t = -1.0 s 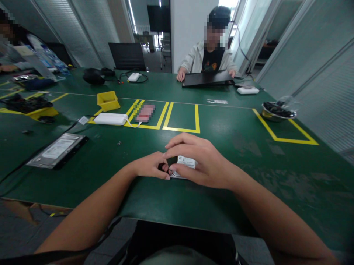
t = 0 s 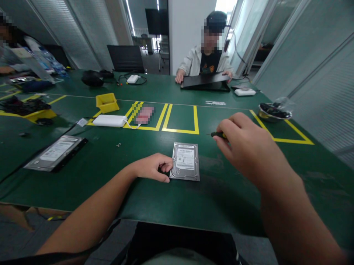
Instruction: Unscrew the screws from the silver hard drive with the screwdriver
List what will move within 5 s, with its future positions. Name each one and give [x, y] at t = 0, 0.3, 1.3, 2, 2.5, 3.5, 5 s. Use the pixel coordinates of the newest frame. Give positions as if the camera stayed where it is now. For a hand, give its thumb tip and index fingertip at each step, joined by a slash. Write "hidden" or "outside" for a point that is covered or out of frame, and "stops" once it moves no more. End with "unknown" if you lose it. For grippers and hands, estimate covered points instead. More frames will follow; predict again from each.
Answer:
black and yellow screwdriver: [220, 135] [217, 141] stops
left hand: [169, 182]/[165, 173] [160, 174]/[163, 172] [161, 154]/[164, 155] [122, 145]/[115, 142] [121, 143]/[118, 143] [118, 143]/[115, 146] [203, 166]/[204, 169]
right hand: [219, 137]/[219, 136] [221, 143]/[221, 144] [218, 150]/[218, 147] [215, 148]/[216, 146] [206, 156]/[205, 155] [203, 159]/[200, 157] [206, 160]/[203, 160]

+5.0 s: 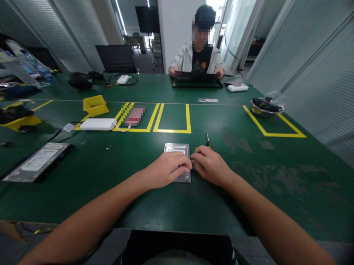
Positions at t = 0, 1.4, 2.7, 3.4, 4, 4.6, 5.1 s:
left hand: [189, 169]/[190, 171] [192, 181]/[195, 182] [193, 183]/[196, 182] [191, 181]/[195, 179] [195, 182]/[196, 180] [193, 183]/[194, 181] [192, 183]/[194, 180]

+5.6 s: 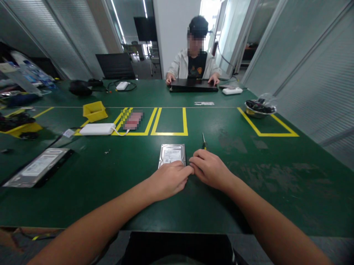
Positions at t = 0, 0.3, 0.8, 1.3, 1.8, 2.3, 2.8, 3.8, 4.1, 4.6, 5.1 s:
black and yellow screwdriver: [204, 145] [204, 145] [204, 145] [204, 145] [204, 145] [204, 145] [202, 143] [202, 144] [207, 143] [198, 151] [192, 153]
left hand: [185, 178]/[189, 176] [183, 175]/[188, 172] [181, 175]/[186, 170] [180, 173]/[187, 169] [180, 173]/[187, 168] [179, 174]/[184, 171] [179, 176]/[182, 169] [177, 175]/[181, 171] [177, 176]/[180, 171] [176, 177]/[180, 175] [176, 177]/[180, 177]
right hand: [192, 165]/[191, 165] [193, 165]/[191, 165] [192, 164]/[190, 165] [192, 165]/[190, 166] [191, 165]/[190, 166] [198, 157]/[198, 153] [203, 155]/[203, 148] [201, 148]/[200, 139] [205, 145]/[205, 135] [205, 149]/[207, 136] [197, 152]/[198, 140]

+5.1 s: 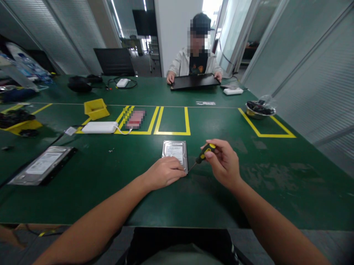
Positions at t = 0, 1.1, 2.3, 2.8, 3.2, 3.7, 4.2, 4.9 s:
black and yellow screwdriver: [204, 155] [195, 156] [190, 152] [191, 152] [192, 152] [192, 153] [192, 156] [192, 157]
right hand: [206, 154]/[207, 142] [196, 159]/[194, 148] [196, 151]/[190, 149] [198, 150]/[190, 148] [201, 150]/[191, 148] [200, 152]/[191, 150] [198, 155]/[193, 155] [198, 158]/[190, 156]

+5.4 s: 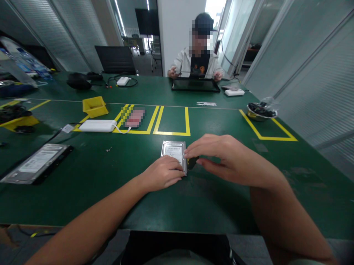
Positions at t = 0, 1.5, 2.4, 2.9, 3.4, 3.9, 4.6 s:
right hand: [199, 162]/[186, 163] [201, 157]/[192, 160] [193, 156]/[192, 154] [195, 156]/[195, 158] [202, 155]/[192, 156] [201, 154]/[194, 157] [202, 155]/[194, 159]

